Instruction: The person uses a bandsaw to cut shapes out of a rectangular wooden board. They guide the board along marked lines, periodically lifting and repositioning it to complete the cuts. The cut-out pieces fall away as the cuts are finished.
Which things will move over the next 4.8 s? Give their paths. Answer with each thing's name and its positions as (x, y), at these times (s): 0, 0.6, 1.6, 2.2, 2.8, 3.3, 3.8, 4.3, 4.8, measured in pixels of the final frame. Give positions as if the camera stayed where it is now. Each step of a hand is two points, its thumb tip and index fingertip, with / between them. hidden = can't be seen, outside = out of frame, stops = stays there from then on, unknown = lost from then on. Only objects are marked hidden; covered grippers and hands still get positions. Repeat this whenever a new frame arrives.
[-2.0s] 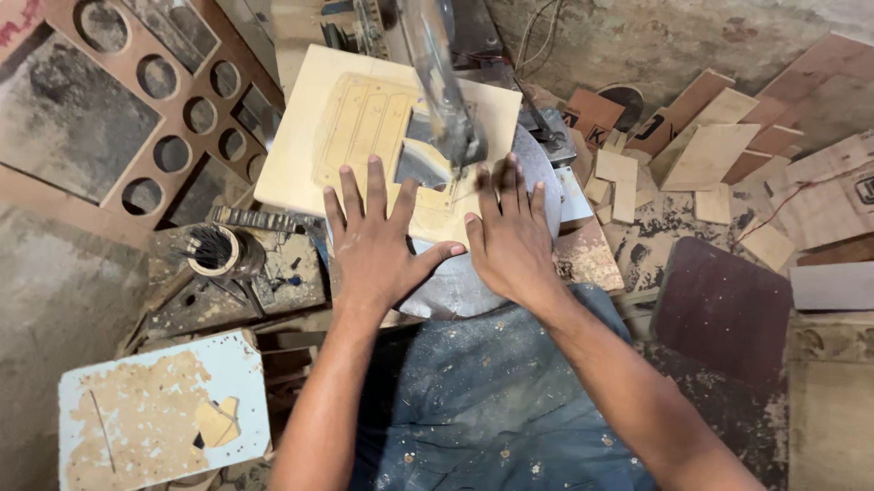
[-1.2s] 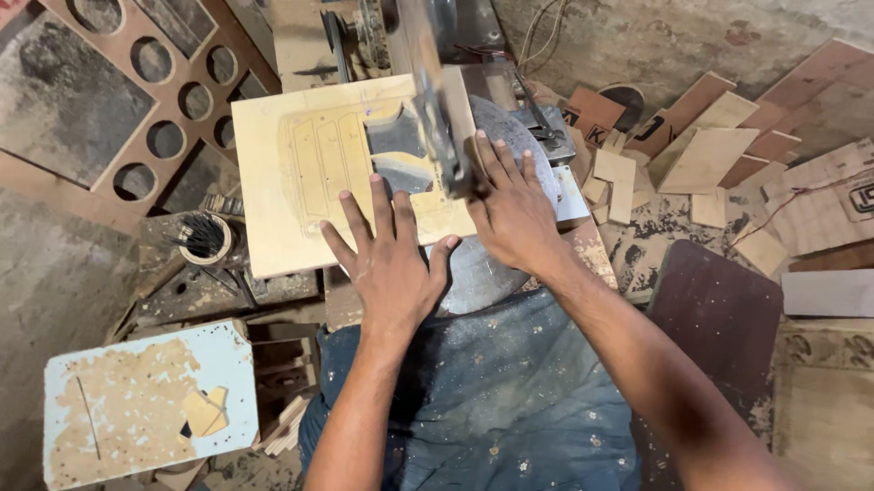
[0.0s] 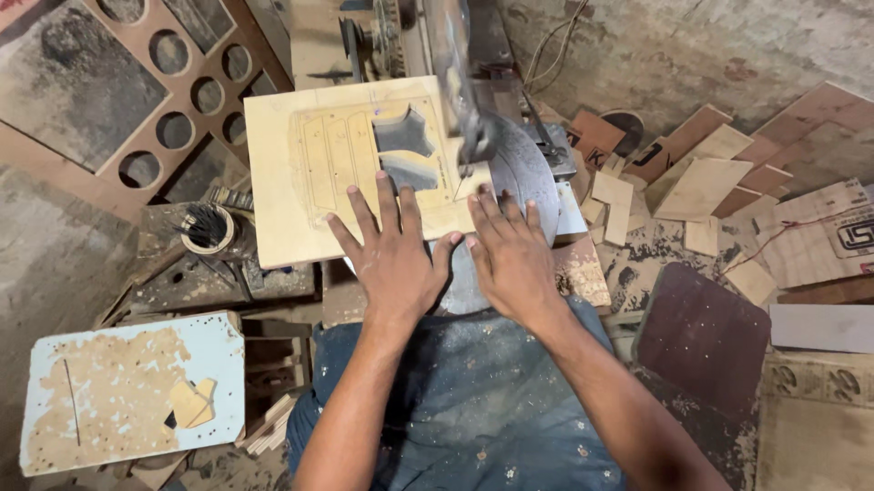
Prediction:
rectangular wooden board with cut-outs: (366, 166) (364, 174) (350, 196) (398, 291) (400, 281) (398, 276) (402, 279) (345, 221) (362, 177)
left hand: (455, 235)/(402, 193) (270, 231)/(271, 224) (284, 289)/(280, 277) (469, 398)/(466, 378) (475, 386)/(466, 361) (477, 379)/(471, 358) (476, 384)/(470, 360) (311, 326)/(300, 327) (261, 235)/(259, 228)
right hand: (473, 242)/(477, 199) (469, 245)/(476, 202) (469, 234)/(474, 190) (473, 221)/(459, 190) (472, 209)/(472, 203) (476, 207)/(458, 166) (477, 210)/(460, 173) (477, 225)/(474, 186) (472, 253)/(476, 202)

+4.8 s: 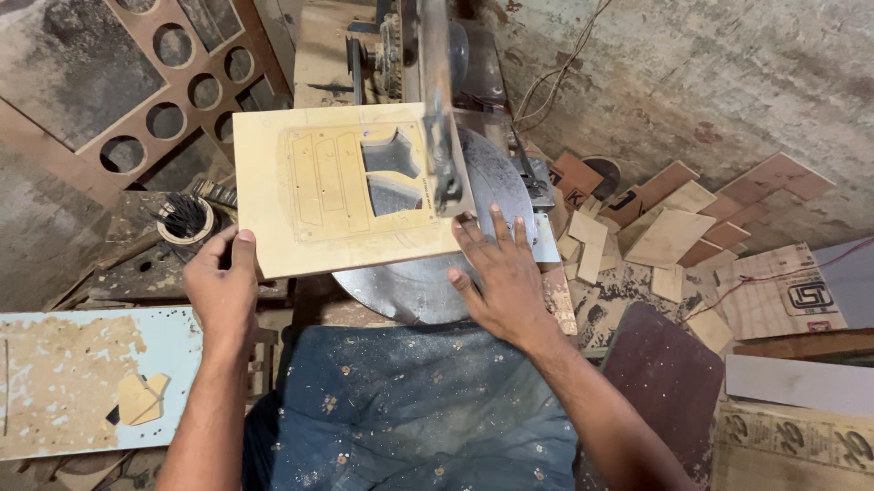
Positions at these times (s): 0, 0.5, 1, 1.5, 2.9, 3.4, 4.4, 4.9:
rectangular wooden board with cut-outs: (352, 187) (380, 158) (402, 156) (404, 188) (437, 233) (440, 253) stops
left hand: (245, 232)/(244, 225) (260, 158)/(261, 154) (287, 126)/(286, 132) (281, 164)/(283, 163) (379, 213)/(371, 171) (427, 225)/(431, 192) (441, 201)/(436, 201) (364, 321)/(349, 313)
right hand: (450, 271)/(459, 223) (427, 284)/(453, 234) (405, 295)/(445, 247) (469, 310)/(469, 280) (482, 303)/(477, 293) (450, 81)/(435, 100) (553, 79)/(474, 113) (495, 205)/(526, 180)

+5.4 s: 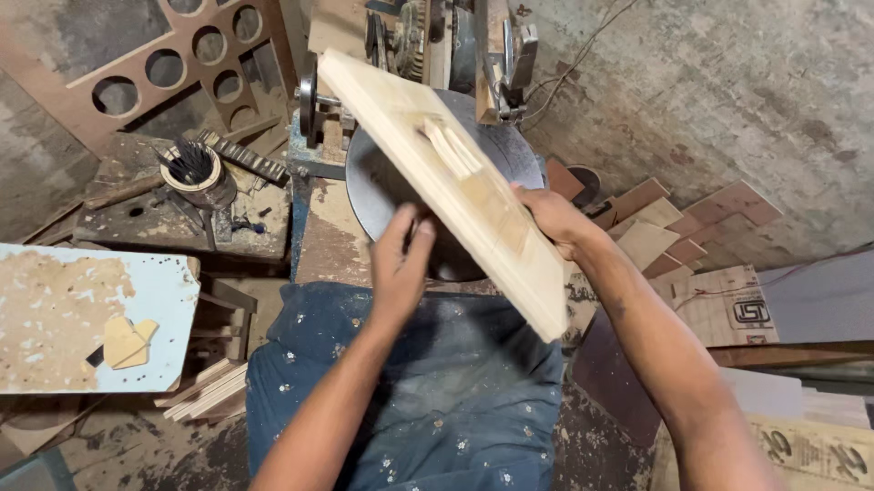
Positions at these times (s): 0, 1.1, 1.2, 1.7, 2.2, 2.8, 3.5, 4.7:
rectangular wooden board with cut-outs: (448, 188) (518, 135) (519, 132) (524, 129) (441, 189) (421, 202) (418, 206) (411, 206)
left hand: (429, 220)/(433, 225) (471, 180)/(479, 172) (472, 181)/(480, 173) (474, 179)/(483, 173) (466, 195)/(464, 193) (381, 226)/(310, 194) (467, 182)/(455, 138) (464, 174)/(459, 162)
right hand: (514, 190)/(502, 214) (519, 167)/(502, 212) (518, 168)/(502, 211) (514, 176)/(504, 211) (519, 169)/(511, 186) (500, 143)/(508, 119) (503, 45)/(531, 18) (464, 45)/outside

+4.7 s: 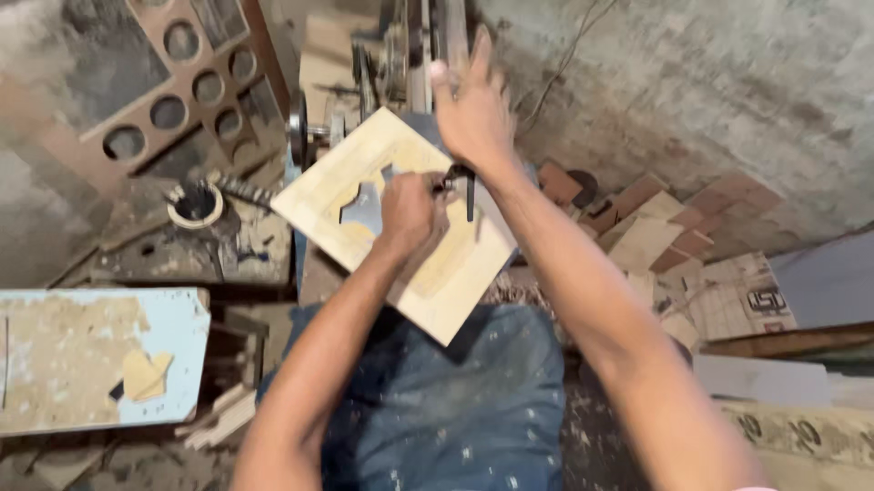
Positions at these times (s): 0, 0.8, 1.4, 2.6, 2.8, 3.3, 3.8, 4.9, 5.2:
rectangular wooden board with cut-outs: (403, 225) (404, 223) (421, 237) stops
left hand: (451, 191)/(445, 179) (437, 267)/(418, 220) (419, 276)/(408, 256) (420, 204)/(418, 164) (420, 203)/(419, 163) (421, 202)/(419, 163) (422, 203)/(423, 163) (421, 205)/(417, 164) (421, 202)/(416, 163)
right hand: (435, 73)/(484, 21) (471, 175)/(469, 173) (491, 237)/(522, 195) (515, 247)/(522, 221) (515, 251)/(521, 224) (518, 253)/(518, 230) (485, 292)/(495, 251) (470, 287)/(490, 240) (477, 279)/(490, 236)

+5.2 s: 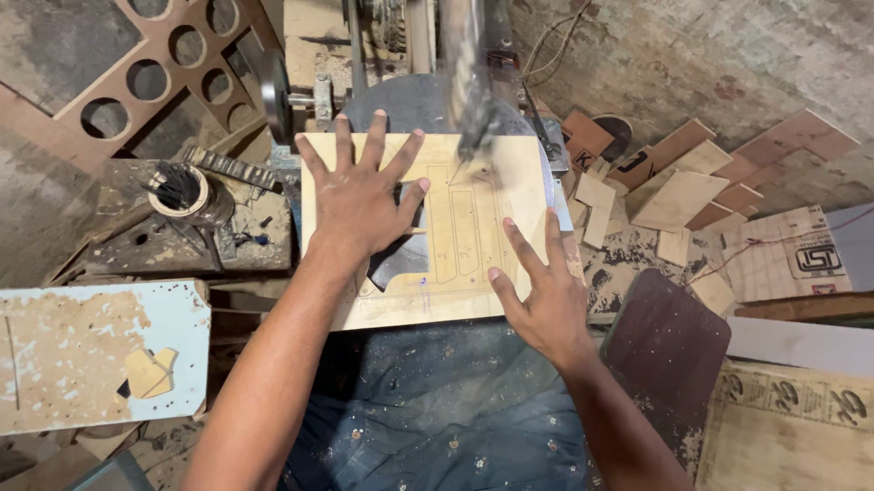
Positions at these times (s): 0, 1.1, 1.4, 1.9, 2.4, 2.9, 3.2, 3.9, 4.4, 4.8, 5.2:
rectangular wooden board with cut-outs: (429, 229) (429, 228) (433, 228) (430, 223) (426, 220) (427, 215) (427, 212) (431, 204) (430, 200) (430, 193) (430, 188)
left hand: (424, 182)/(416, 133) (394, 184)/(392, 142) (391, 187)/(391, 143) (389, 182)/(390, 139) (392, 175)/(389, 134) (390, 170)/(393, 128) (390, 168)/(389, 128) (394, 162)/(393, 118) (395, 156)/(392, 115) (396, 150)/(392, 109) (400, 148)/(393, 106)
right hand: (492, 273)/(507, 221) (500, 266)/(507, 221) (499, 263)/(507, 216) (499, 258)/(505, 212) (498, 255)/(505, 208) (499, 250)/(507, 205) (498, 249)/(506, 204) (496, 243)/(505, 196) (494, 236)/(506, 189) stops

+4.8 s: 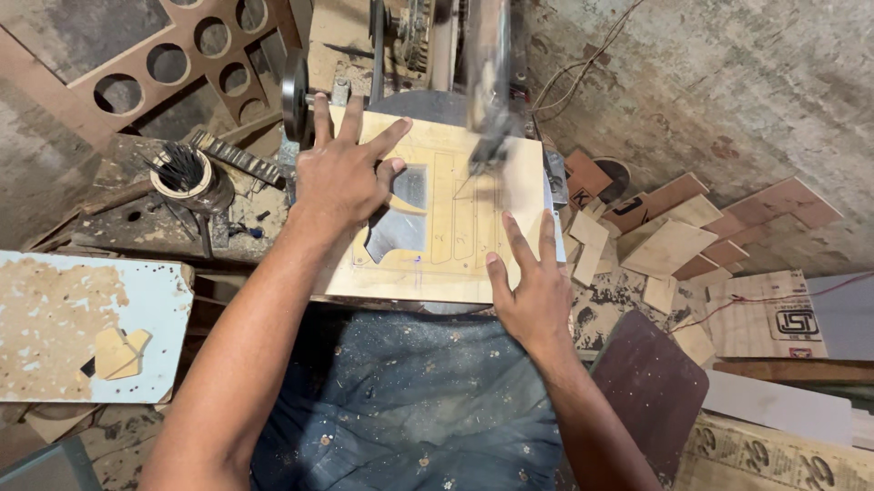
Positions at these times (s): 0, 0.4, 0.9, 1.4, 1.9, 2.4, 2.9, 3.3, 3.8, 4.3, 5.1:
rectangular wooden board with cut-outs: (432, 207) (433, 202) (432, 199) (433, 195) (435, 192) (436, 187) (436, 183) (435, 179) (435, 176) stops
left hand: (404, 161)/(405, 122) (408, 159)/(407, 120) (406, 154)/(407, 116) (407, 149)/(407, 111) (408, 145)/(407, 105) (408, 139)/(406, 99) (406, 135)/(407, 95) (408, 132)/(406, 91) (406, 128)/(407, 87) (401, 129)/(405, 86) (398, 126)/(402, 80)
right hand: (490, 257)/(507, 213) (492, 256)/(510, 213) (487, 251)/(507, 209) (487, 248)/(511, 210) (487, 242)/(510, 202) (488, 239)/(512, 199) (487, 232)/(507, 191) (487, 229)/(511, 191) (487, 225)/(506, 182) (486, 222)/(503, 176) (482, 214)/(500, 168)

